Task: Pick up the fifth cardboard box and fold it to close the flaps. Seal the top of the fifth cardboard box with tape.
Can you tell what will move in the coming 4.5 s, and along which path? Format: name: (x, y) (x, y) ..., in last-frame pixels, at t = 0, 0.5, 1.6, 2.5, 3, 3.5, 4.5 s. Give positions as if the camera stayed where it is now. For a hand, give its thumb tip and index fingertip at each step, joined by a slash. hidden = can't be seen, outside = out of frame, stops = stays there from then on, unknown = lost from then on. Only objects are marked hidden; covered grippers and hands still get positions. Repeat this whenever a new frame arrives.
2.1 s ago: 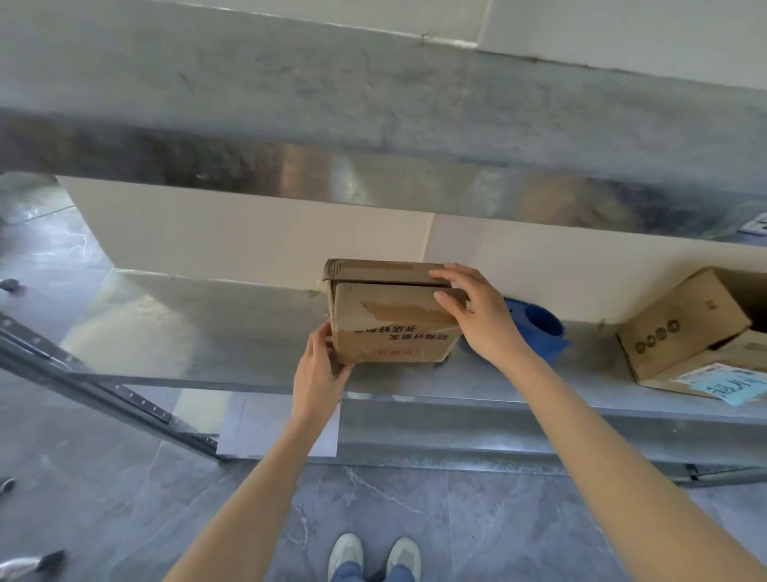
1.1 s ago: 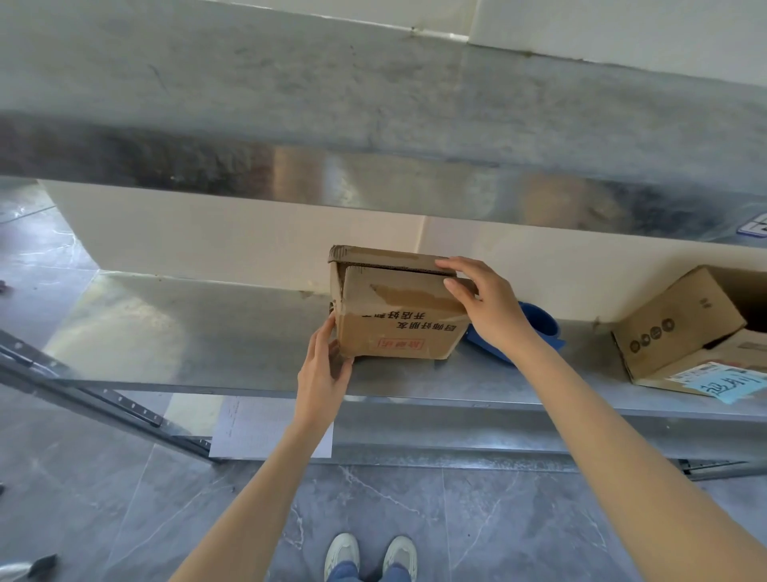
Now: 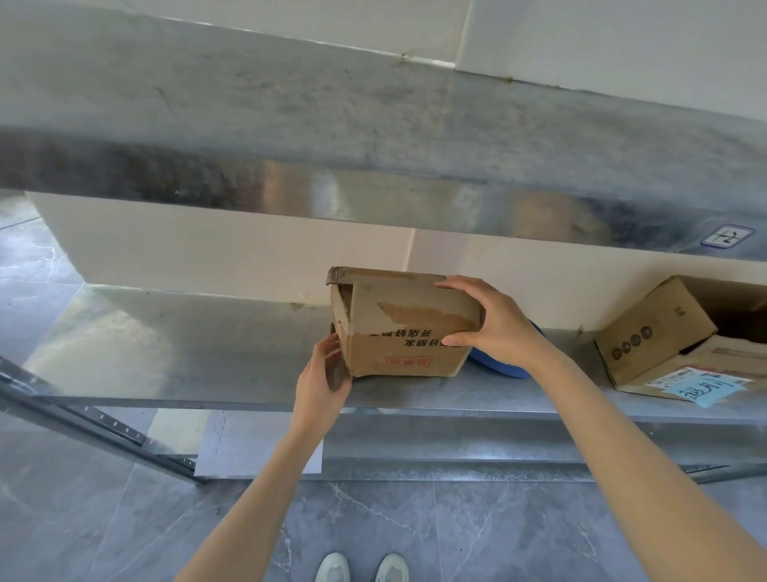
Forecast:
small brown cardboard box: (405, 322) (416, 330) (392, 337) (392, 344) (394, 344) (392, 344) (406, 343)
blue tape dispenser: (509, 359) (509, 359) (509, 359) (509, 359) (509, 359) (509, 359) (518, 338)
left hand: (351, 377)/(339, 337) (350, 360)/(345, 339) (325, 371)/(306, 351) (354, 338)/(354, 313) (357, 338)/(352, 316) (360, 339)/(359, 315) (362, 343)/(361, 329)
right hand: (442, 342)/(437, 281) (457, 348)/(454, 289) (424, 330)/(417, 300) (422, 339)/(421, 310) (418, 341)/(420, 317) (407, 344)/(419, 314) (490, 359)/(488, 310)

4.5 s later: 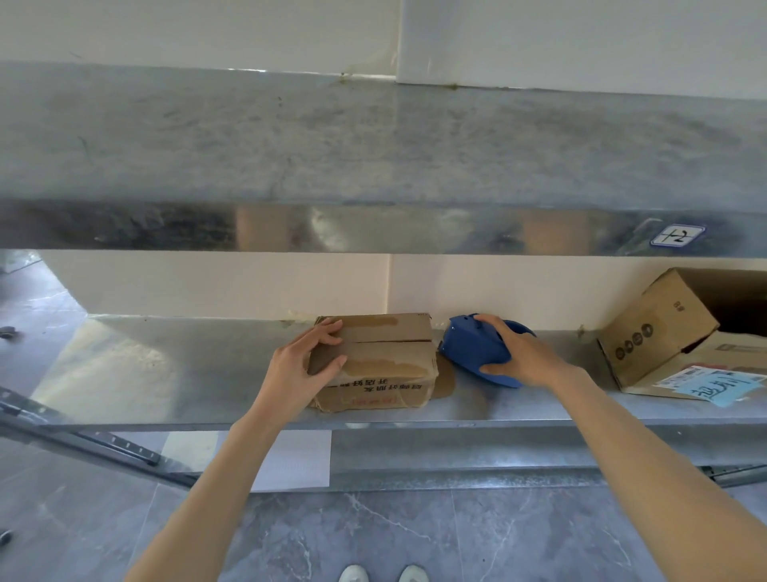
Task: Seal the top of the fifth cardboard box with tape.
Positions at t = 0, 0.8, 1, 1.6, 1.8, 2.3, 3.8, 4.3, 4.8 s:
small brown cardboard box: (374, 360) (368, 364) (368, 366) (363, 372) (360, 388) (349, 387) (362, 377) (368, 371) (371, 372)
blue tape dispenser: (485, 350) (484, 314) (487, 311) (390, 322) (356, 338) (346, 336) (392, 339) (401, 329) (407, 329)
left hand: (341, 359)/(340, 346) (332, 357)/(331, 335) (336, 357)/(327, 332) (338, 358)/(326, 327) (335, 365)/(322, 327) (319, 330)/(329, 299) (315, 354)/(293, 298) (315, 356)/(306, 308) (318, 357)/(312, 318)
right hand: (481, 367)/(477, 316) (473, 323)/(470, 273) (478, 325)/(473, 274) (391, 336)/(384, 275) (365, 358)/(345, 313) (366, 365)/(345, 317) (389, 337)/(380, 301) (385, 323)/(381, 304) (384, 322)/(381, 308)

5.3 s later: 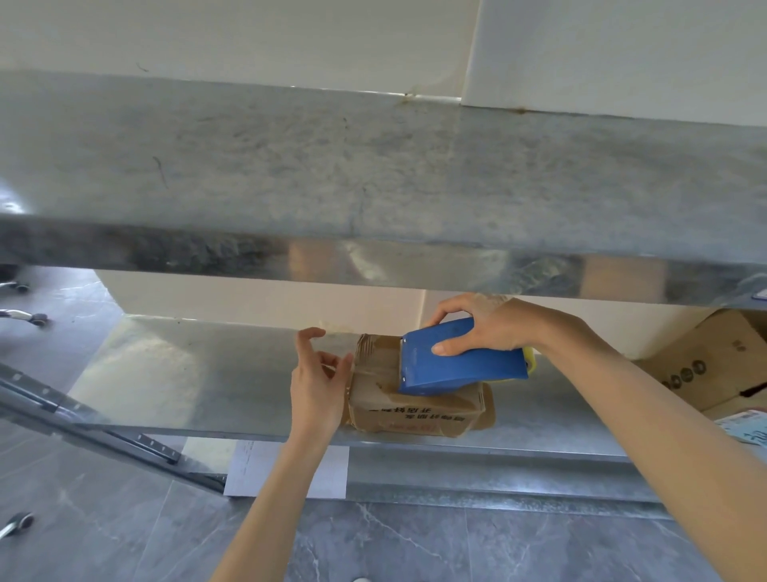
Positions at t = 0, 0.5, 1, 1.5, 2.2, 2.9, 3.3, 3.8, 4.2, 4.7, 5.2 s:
small brown cardboard box: (413, 398) (413, 397) (412, 398) (425, 401) (438, 388) (443, 386) (438, 388) stops
blue tape dispenser: (463, 358) (461, 357) (462, 357) (464, 361) (545, 367) (568, 380) (541, 385) (525, 381) (515, 400) (518, 368) (515, 370)
left hand: (347, 354)/(327, 335) (349, 357)/(331, 349) (360, 351)/(354, 334) (434, 410)/(401, 333) (433, 413)/(407, 330) (429, 409)/(406, 332) stops
right hand: (429, 345)/(428, 329) (427, 344)/(426, 329) (428, 345)/(425, 330) (432, 350)/(429, 332) (523, 358)/(502, 340) (538, 372)/(524, 351) (510, 376)/(497, 345) (497, 374)/(501, 351) (493, 385)/(500, 365) (506, 365)/(527, 338) (511, 362)/(523, 340)

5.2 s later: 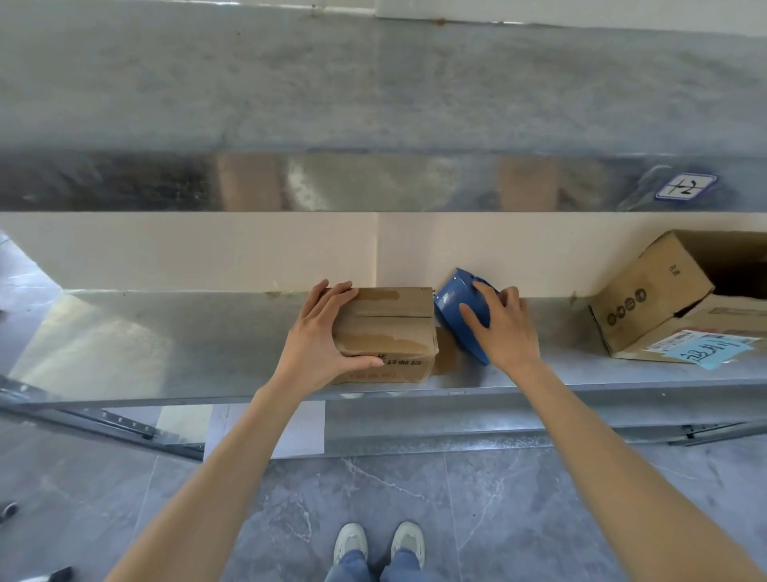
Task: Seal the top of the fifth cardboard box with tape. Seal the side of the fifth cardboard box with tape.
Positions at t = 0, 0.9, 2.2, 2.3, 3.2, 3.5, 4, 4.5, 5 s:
small brown cardboard box: (383, 334) (360, 336) (367, 335) (370, 336) (362, 339) (365, 342) (375, 335) (395, 337) (399, 336)
blue tape dispenser: (470, 313) (487, 316) (487, 316) (487, 316) (487, 316) (487, 316) (487, 316) (487, 316) (480, 315)
left hand: (384, 359)/(357, 288) (376, 359)/(344, 284) (379, 368)/(344, 284) (378, 370)/(343, 284) (371, 368)/(347, 294) (366, 369)/(342, 289) (339, 350)/(330, 302) (349, 355)/(326, 306) (365, 358)/(331, 315)
right hand: (466, 306)/(478, 284) (370, 336)/(352, 303) (391, 307)/(405, 268) (391, 304)/(422, 266) (392, 293)/(409, 287) (399, 294)/(410, 289) (396, 300)/(398, 290) (442, 307)/(434, 288) (469, 336)/(471, 285)

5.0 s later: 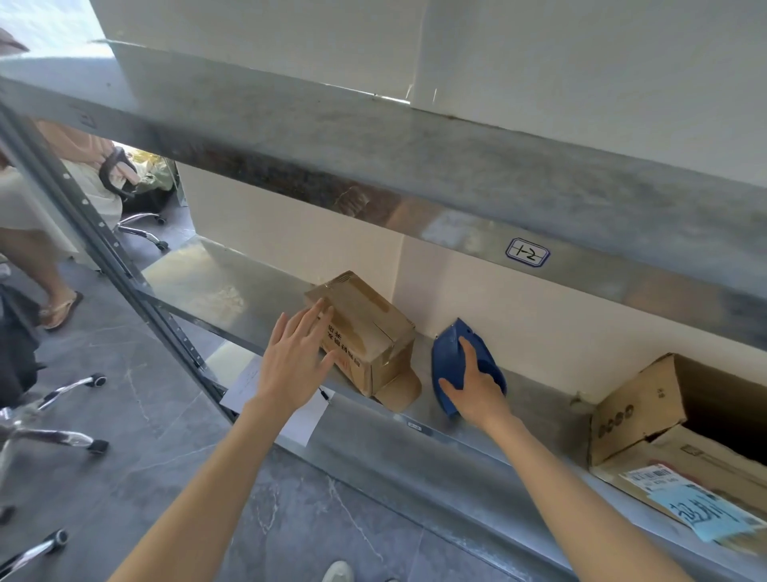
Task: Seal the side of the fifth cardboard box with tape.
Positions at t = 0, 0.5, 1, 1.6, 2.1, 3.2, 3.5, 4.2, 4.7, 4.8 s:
small brown cardboard box: (363, 334) (360, 331) (366, 329) (351, 319) stops
blue tape dispenser: (466, 368) (467, 368) (480, 363) (468, 363) (447, 358) (445, 363) (442, 358) stops
left hand: (337, 345)/(327, 302) (329, 344)/(327, 305) (364, 328)/(370, 299) (405, 341)/(434, 315) (381, 338)/(391, 326) (346, 349)/(363, 343) (362, 368)/(361, 353) (367, 350)/(379, 331) (390, 385)/(389, 326) (389, 373)/(390, 328)
right hand: (443, 378)/(465, 336) (458, 375)/(468, 323) (469, 373)/(471, 325) (459, 393)/(452, 335) (442, 381)/(428, 328) (441, 381)/(423, 332) (439, 374)/(420, 327) stops

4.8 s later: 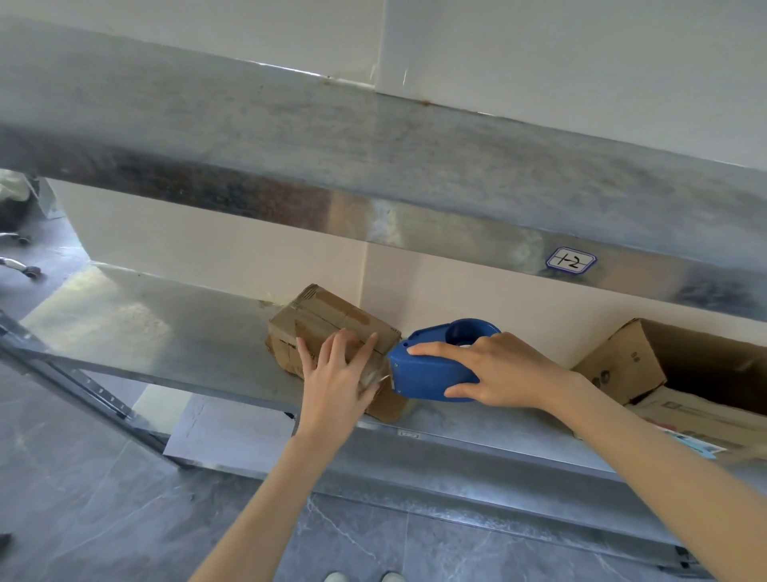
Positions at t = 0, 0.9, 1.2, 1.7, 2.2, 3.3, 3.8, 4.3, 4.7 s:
small brown cardboard box: (334, 343) (321, 354) stops
blue tape dispenser: (442, 361) (430, 365) (456, 360) (429, 354) (408, 351) (425, 360) (438, 353) stops
left hand: (379, 389)/(371, 341) (321, 403)/(340, 354) (322, 403)/(340, 354) (323, 402)/(339, 355) (321, 400)/(339, 356) (339, 397)/(340, 355) (337, 390)/(338, 355) (333, 383)/(333, 354) (309, 371)/(328, 352)
right hand: (440, 381)/(412, 335) (429, 380)/(401, 339) (451, 374)/(424, 330) (416, 363)/(392, 318) (384, 370)/(371, 325) (416, 366)/(419, 324) (348, 385)/(337, 340) (340, 378)/(341, 345) (336, 366)/(341, 348)

